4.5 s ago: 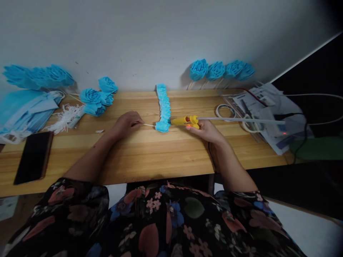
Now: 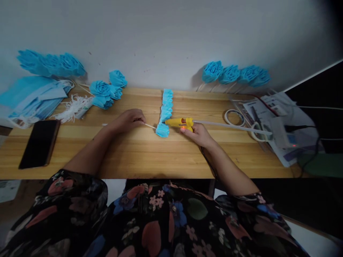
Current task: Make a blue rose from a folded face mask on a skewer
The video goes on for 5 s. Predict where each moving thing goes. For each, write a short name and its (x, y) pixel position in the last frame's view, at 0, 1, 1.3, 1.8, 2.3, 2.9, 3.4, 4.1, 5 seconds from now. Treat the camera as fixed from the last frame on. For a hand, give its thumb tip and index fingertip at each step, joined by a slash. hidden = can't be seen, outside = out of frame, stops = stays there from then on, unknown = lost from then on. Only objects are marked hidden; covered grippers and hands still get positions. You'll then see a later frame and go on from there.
yellow hot glue gun: hidden (186, 122) (186, 124) (187, 125) (195, 120) (185, 121) (184, 121) (185, 121) (189, 122)

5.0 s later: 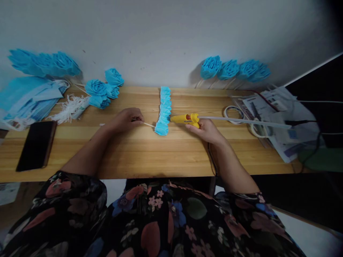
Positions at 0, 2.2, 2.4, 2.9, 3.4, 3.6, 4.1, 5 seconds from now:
yellow hot glue gun: (188, 119) (188, 119) (187, 120) (188, 121) (191, 119) (193, 113) (192, 116) (187, 118)
right hand: (183, 126)/(188, 128) (184, 126)/(185, 127) (184, 127)/(187, 129) (185, 128)/(186, 129) (187, 126)/(189, 129) (189, 120)/(189, 126) (188, 122)/(185, 126) (183, 125)/(182, 127)

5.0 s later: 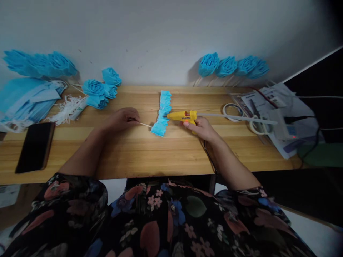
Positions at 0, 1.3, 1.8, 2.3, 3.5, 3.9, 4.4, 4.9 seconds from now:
yellow hot glue gun: (186, 116) (195, 108) (188, 101) (194, 103) (184, 114) stops
right hand: (181, 124)/(181, 125) (192, 112)/(187, 117) (185, 106)/(183, 113) (188, 109)/(187, 112) (181, 120)/(181, 128) (180, 121)/(181, 127) stops

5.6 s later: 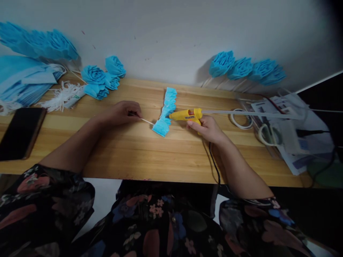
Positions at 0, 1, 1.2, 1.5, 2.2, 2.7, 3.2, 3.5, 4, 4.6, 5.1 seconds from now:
yellow hot glue gun: (190, 115) (193, 116) (193, 116) (193, 117) (192, 119) (196, 118) (201, 109) (201, 108) (198, 110) (190, 115) (189, 116)
right hand: (185, 122)/(189, 129) (188, 123)/(193, 128) (188, 123)/(193, 128) (188, 124)/(194, 128) (189, 126)/(191, 128) (192, 126)/(198, 131) (196, 113)/(193, 123) (196, 112)/(192, 122) (194, 115)/(190, 124) (186, 122)/(191, 129) (183, 122)/(187, 129)

